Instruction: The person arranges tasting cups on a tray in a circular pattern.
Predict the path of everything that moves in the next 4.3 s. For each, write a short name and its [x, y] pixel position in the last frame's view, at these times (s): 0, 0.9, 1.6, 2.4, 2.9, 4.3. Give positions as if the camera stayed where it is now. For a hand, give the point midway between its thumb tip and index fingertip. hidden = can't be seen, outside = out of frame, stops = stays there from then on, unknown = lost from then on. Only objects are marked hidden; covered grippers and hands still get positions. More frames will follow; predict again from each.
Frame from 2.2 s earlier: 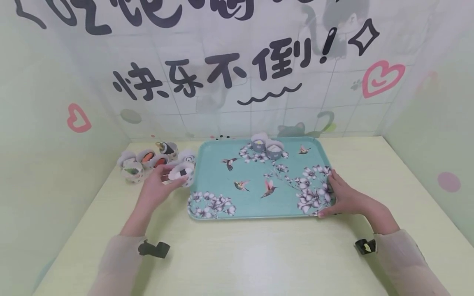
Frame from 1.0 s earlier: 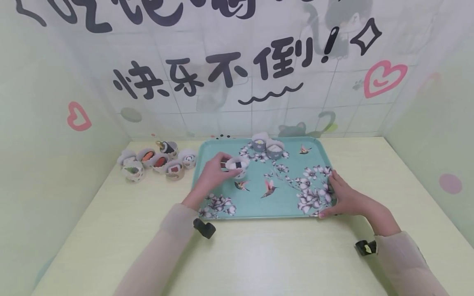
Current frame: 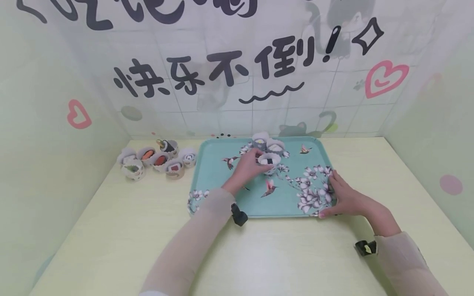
paper cup with white rice ball and black seaweed strip: [270, 163] [283, 158] stops
left hand: [262, 160] [274, 155] [268, 156] [239, 148] [218, 147] [160, 170]

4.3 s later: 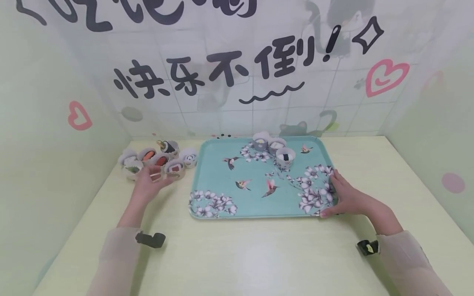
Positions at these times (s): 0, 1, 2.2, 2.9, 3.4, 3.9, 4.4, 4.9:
paper cup with square red-centered sushi: [175, 169] [175, 169] [176, 171] [176, 169] [180, 165] [192, 163] [208, 165] [223, 166]
left hand: [160, 171] [165, 170] [167, 169] [168, 167] [171, 164] [184, 162] [199, 164] [214, 164]

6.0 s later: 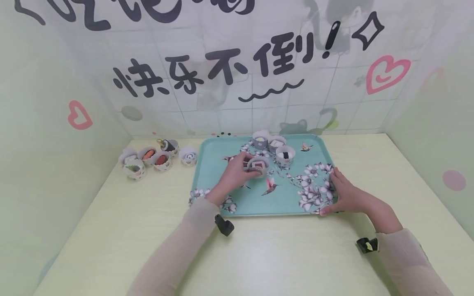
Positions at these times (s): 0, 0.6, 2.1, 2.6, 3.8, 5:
paper cup with square red-centered sushi: [258, 167] [276, 169] [285, 169] stops
left hand: [250, 166] [268, 166] [278, 168] [274, 167] [250, 155] [205, 147]

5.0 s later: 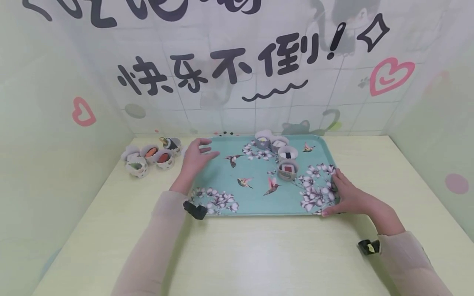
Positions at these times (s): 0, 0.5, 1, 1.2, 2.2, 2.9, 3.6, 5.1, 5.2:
paper cup with panda-face sushi: [191, 155] [191, 155] [191, 155] [191, 155] [191, 154] [190, 154] [207, 156] [246, 168] [250, 169]
left hand: [208, 146] [187, 147] [178, 150] [179, 150] [182, 153] [182, 151] [199, 154] [239, 165] [241, 166]

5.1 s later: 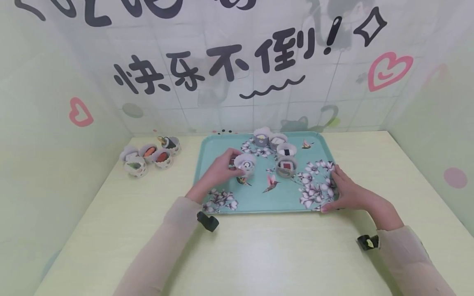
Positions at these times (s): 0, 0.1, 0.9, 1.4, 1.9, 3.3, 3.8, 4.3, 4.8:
paper cup with panda-face sushi: [244, 165] [248, 166] [267, 174] [273, 178] stops
left hand: [237, 163] [240, 164] [258, 172] [264, 176] [268, 177] [241, 167] [220, 160] [193, 159] [170, 157]

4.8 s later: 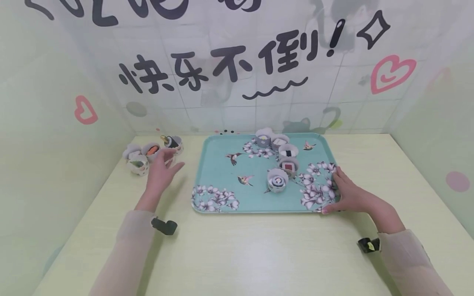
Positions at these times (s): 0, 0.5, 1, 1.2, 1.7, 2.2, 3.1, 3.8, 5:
paper cup with dark red tuna sushi: [167, 157] [167, 157] [167, 157] [167, 157] [167, 156] [169, 157] [173, 158] [180, 159] [199, 158]
left hand: [172, 156] [161, 152] [162, 154] [161, 154] [159, 153] [159, 155] [164, 157] [173, 157] [192, 156]

